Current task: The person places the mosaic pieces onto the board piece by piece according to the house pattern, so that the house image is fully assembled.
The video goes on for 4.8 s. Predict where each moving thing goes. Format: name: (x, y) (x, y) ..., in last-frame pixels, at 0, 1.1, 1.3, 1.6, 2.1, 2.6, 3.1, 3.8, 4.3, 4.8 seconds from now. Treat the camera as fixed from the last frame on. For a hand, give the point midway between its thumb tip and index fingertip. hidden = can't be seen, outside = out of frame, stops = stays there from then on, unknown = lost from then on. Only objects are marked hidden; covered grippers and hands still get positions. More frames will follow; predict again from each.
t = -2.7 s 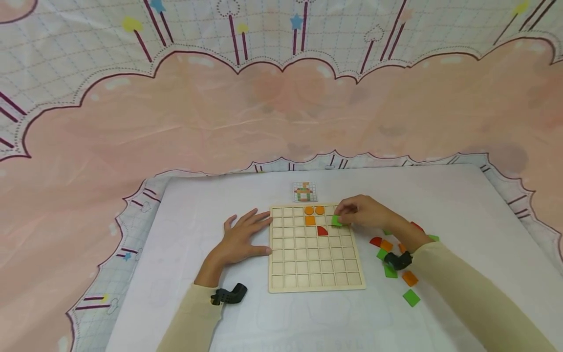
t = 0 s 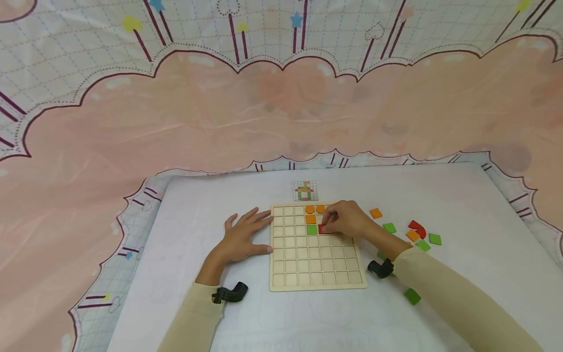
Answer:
green square tile: (390, 228) (390, 228) (390, 228) (389, 228) (382, 229) (357, 224) (327, 224) (314, 223) (301, 227) (300, 231)
right hand: (318, 228) (370, 222) (376, 224) (380, 229) (375, 228) (350, 222) (320, 222) (308, 220) (294, 224) (295, 229)

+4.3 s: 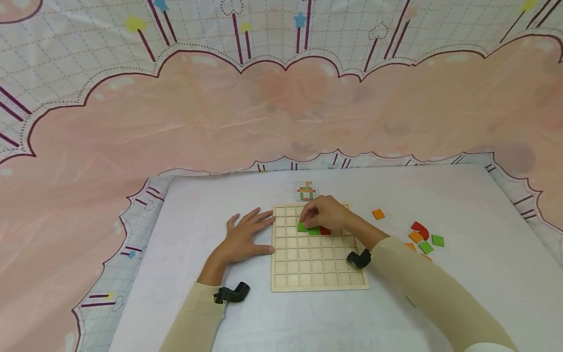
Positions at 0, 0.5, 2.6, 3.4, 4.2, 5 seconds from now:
red quarter-circle tile: (417, 226) (417, 226) (417, 226) (416, 226) (385, 213) (326, 214)
right hand: (296, 224) (297, 229) (402, 221) (407, 226) (376, 213) (320, 214)

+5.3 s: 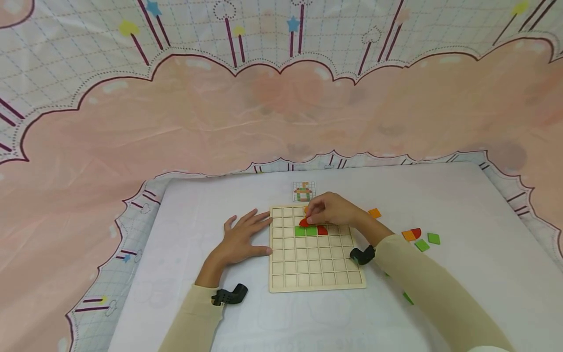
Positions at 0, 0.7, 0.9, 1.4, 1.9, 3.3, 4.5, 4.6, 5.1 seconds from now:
red quarter-circle tile: (304, 223) (288, 231) stops
right hand: (301, 220) (284, 228) (284, 230) (283, 232) (287, 232) (336, 230) (398, 232) (403, 233) (407, 236)

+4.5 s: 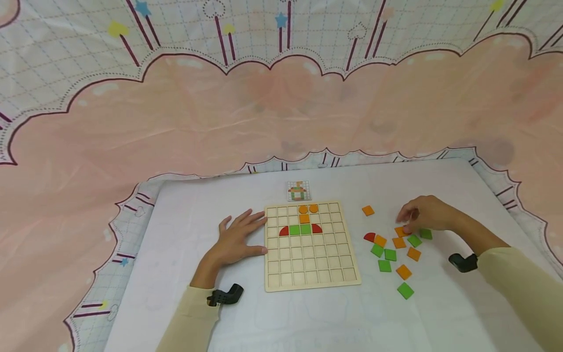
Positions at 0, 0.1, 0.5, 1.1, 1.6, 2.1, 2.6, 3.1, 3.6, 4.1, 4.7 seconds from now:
red quarter-circle tile: (409, 230) (409, 230) (409, 227) (401, 214) (366, 215) (339, 229) (330, 237) stops
right hand: (392, 227) (397, 228) (401, 231) (391, 220) (356, 217) (331, 229) (320, 232) (316, 232) (315, 232) (318, 233) (333, 226)

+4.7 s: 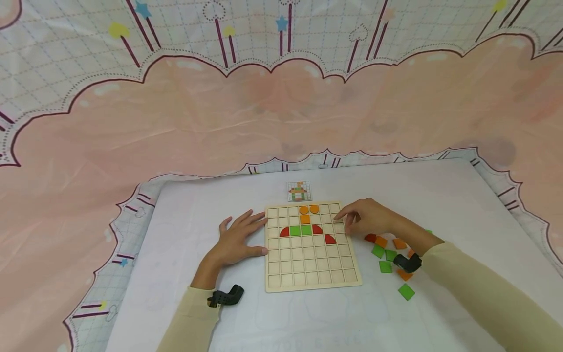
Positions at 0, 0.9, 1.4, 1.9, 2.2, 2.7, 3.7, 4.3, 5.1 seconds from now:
orange square tile: (381, 242) (381, 242) (379, 239) (377, 236) (367, 233) (342, 231) (319, 239) stops
right hand: (334, 227) (368, 232) (371, 239) (373, 235) (364, 232) (339, 229) (315, 236) (316, 236) (332, 225)

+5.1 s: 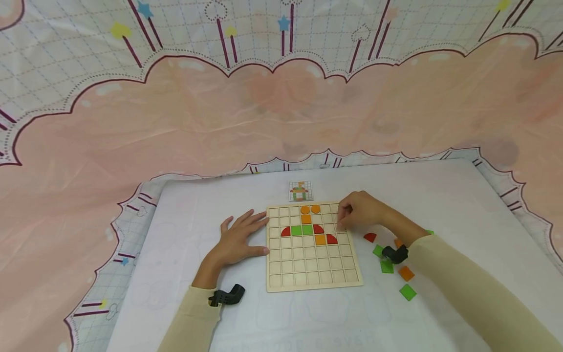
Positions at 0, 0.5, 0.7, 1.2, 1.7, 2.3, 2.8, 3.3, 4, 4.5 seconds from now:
orange square tile: (370, 211) (370, 211) (370, 211) (370, 212) (372, 211) (360, 211) (342, 215) (325, 223) (309, 236) (308, 241)
right hand: (334, 225) (356, 207) (360, 208) (362, 210) (365, 211) (353, 208) (334, 212) (317, 219) (303, 233) (301, 237)

